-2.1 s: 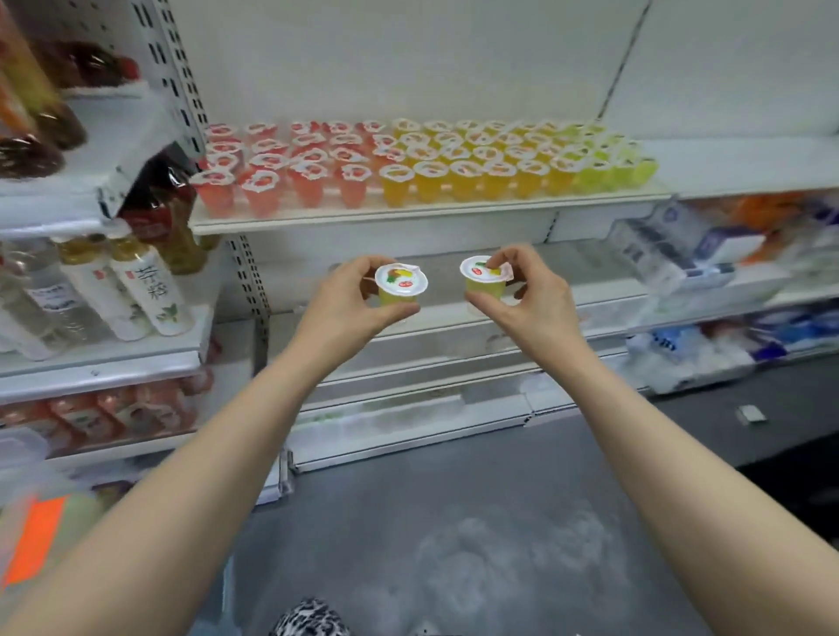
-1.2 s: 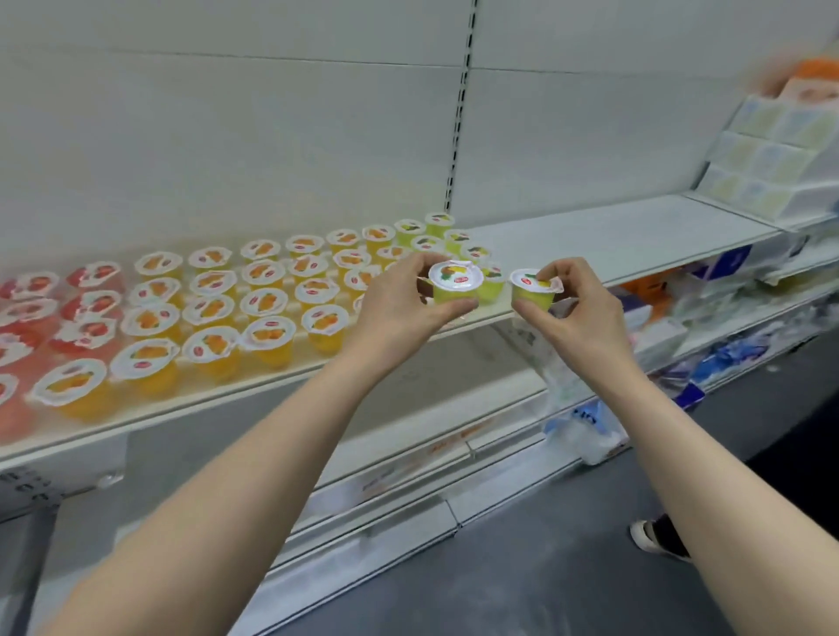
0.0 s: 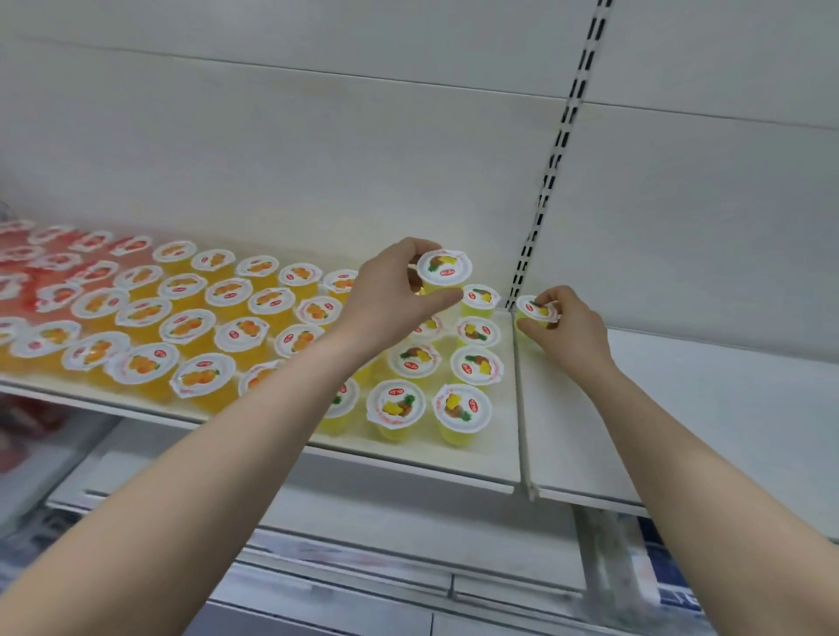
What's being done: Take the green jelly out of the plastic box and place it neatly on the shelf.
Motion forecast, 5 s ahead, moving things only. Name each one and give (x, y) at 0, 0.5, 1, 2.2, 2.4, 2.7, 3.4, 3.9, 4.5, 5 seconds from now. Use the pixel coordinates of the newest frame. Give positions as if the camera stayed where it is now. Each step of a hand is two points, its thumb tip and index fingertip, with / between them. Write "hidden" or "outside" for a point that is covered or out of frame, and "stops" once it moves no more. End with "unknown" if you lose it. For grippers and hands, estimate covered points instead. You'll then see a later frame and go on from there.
green jelly cup: (443, 274) (484, 276) (509, 284) (549, 344) (551, 344) (551, 348) (551, 348) hidden hidden hidden
left hand: (460, 291)/(443, 254) (502, 294)/(481, 256) (529, 300)/(510, 260) (560, 362)/(539, 325) (562, 356)/(538, 314) (509, 311)/(493, 281) outside outside outside outside
right hand: (521, 323)/(537, 307) (528, 329)/(533, 307) (530, 323)/(542, 310) (584, 310)/(585, 285) (585, 302)/(585, 278) (551, 295)/(547, 267) (98, 350)/(121, 313) outside outside outside

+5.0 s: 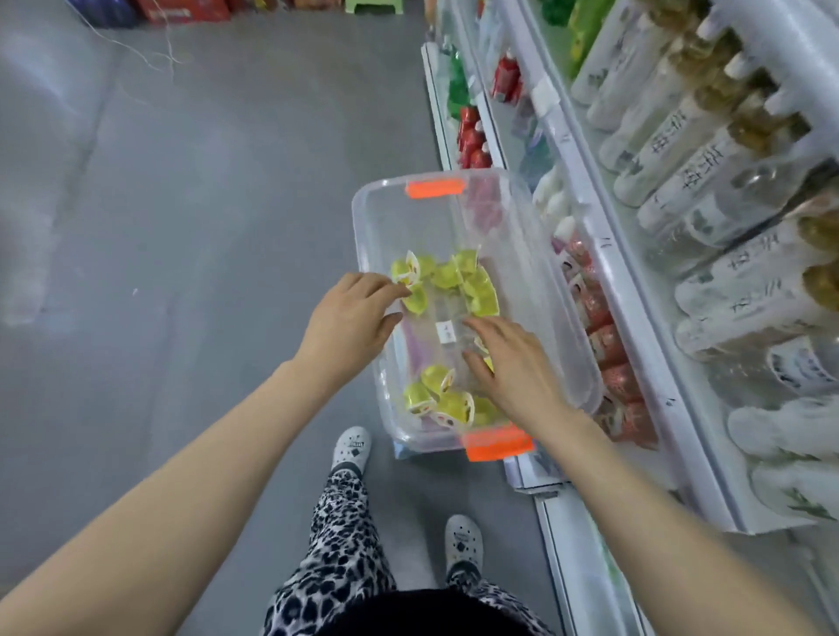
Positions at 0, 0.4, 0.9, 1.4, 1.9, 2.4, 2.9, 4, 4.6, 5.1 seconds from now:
green jelly cup: hidden hidden (448, 306) (495, 316) (503, 310) (554, 328) outside hidden hidden hidden
green jelly cup: hidden hidden hidden hidden (465, 260) (506, 270) outside hidden hidden hidden
left hand: (391, 316)/(397, 295) (405, 225)/(415, 213) (423, 244)/(440, 225) (443, 271)/(451, 253) (456, 271)/(473, 245) (496, 296)/(519, 257) outside unknown
right hand: (471, 356)/(470, 327) (414, 293)/(428, 280) (438, 312)/(460, 283) (481, 314)/(510, 301) (487, 311)/(521, 290) (526, 332)/(570, 312) outside unknown

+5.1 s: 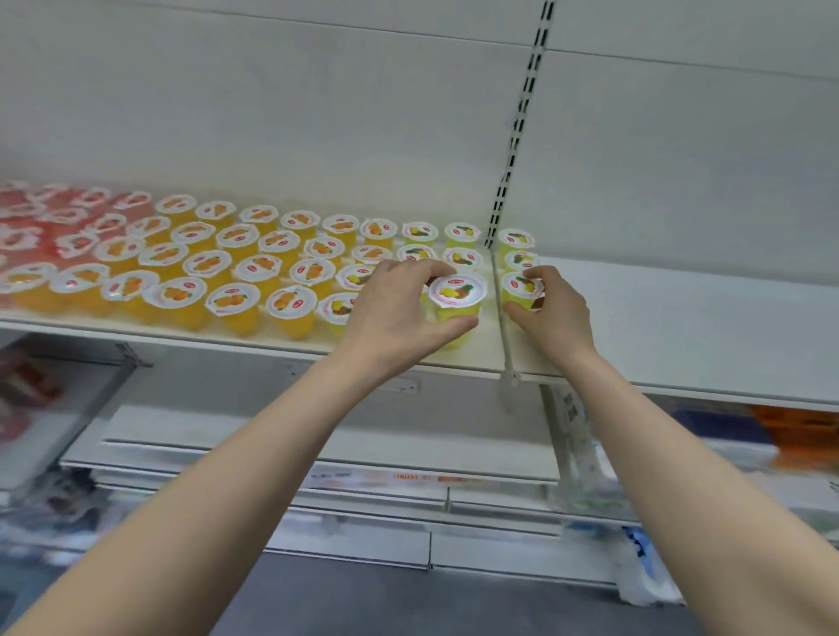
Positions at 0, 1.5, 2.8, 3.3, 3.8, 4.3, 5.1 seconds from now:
green jelly cup: (458, 298) (540, 331) stops
left hand: (474, 319)/(455, 274) (471, 277)/(446, 255) outside outside outside outside outside
right hand: (507, 305)/(524, 278) (529, 276)/(525, 250) outside outside outside outside outside

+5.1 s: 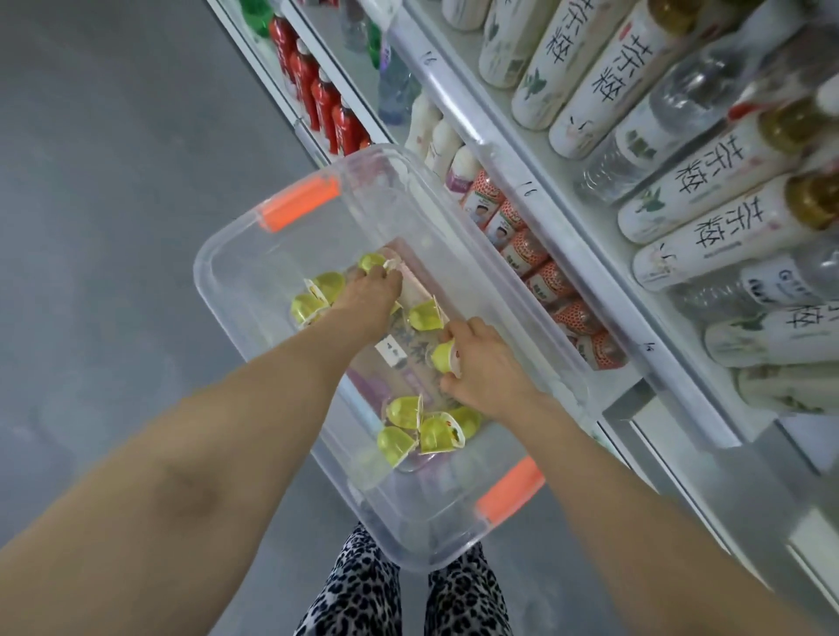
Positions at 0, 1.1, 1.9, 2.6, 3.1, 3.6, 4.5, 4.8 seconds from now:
green jelly cup: (446, 358) outside hidden hidden hidden outside outside outside
green jelly cup: (392, 307) outside outside hidden hidden hidden hidden outside
left hand: (386, 312)/(391, 283) outside outside unknown
right hand: (432, 371)/(447, 340) outside outside unknown

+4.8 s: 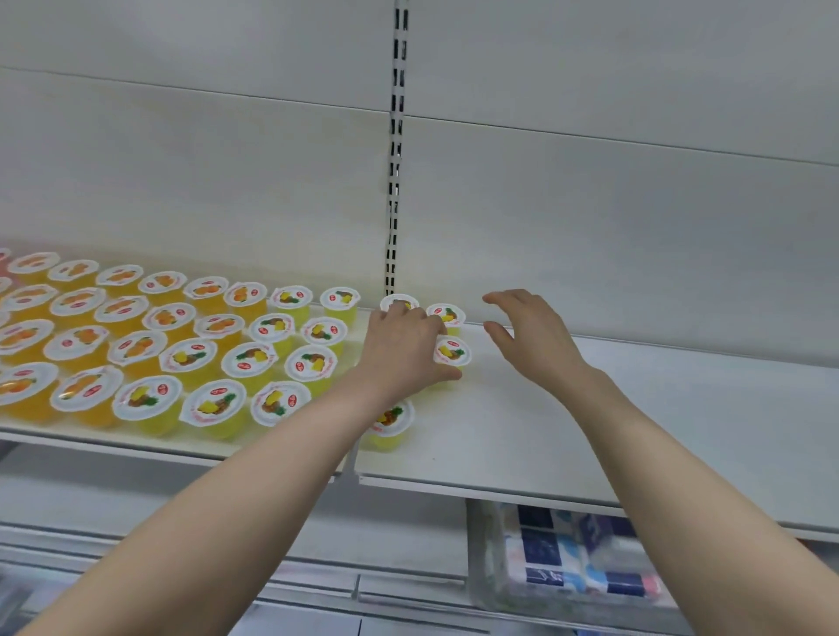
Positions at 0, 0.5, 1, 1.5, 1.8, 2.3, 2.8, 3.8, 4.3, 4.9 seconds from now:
left hand: (462, 369)/(442, 331) (460, 365)/(443, 320) (303, 334)/(291, 302) outside outside outside outside outside outside outside
right hand: (492, 324)/(488, 299) (483, 322)/(475, 298) (377, 315)/(373, 285) outside outside outside outside outside outside outside

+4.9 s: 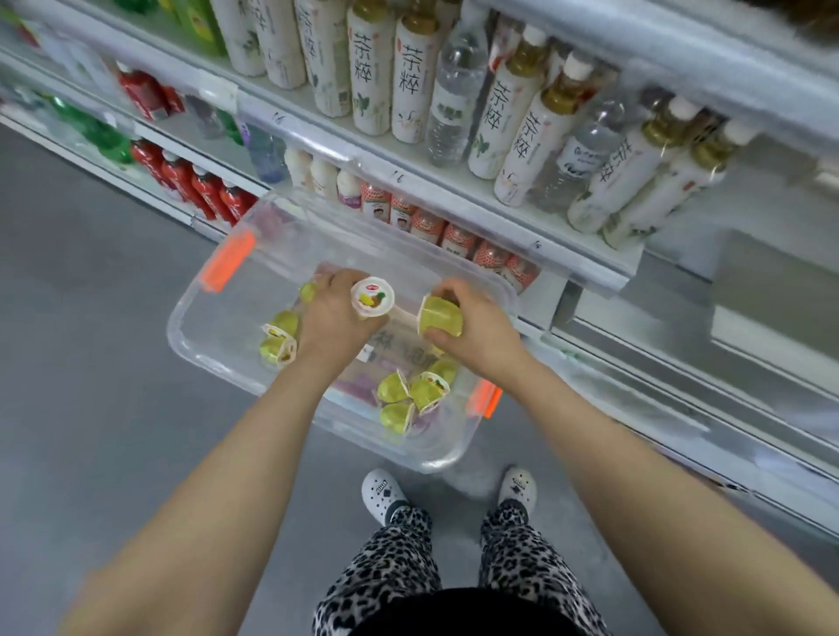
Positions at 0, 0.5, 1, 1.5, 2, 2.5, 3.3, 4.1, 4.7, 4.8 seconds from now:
green jelly cup: (439, 317) (734, 395) outside outside outside outside outside outside stops
green jelly cup: (372, 299) (572, 349) outside outside outside outside outside outside outside hidden
left hand: (384, 320)/(366, 285) (585, 374)/(568, 327) outside outside outside outside outside outside outside outside
right hand: (427, 333)/(435, 297) (652, 371)/(680, 341) outside outside outside outside outside outside outside outside

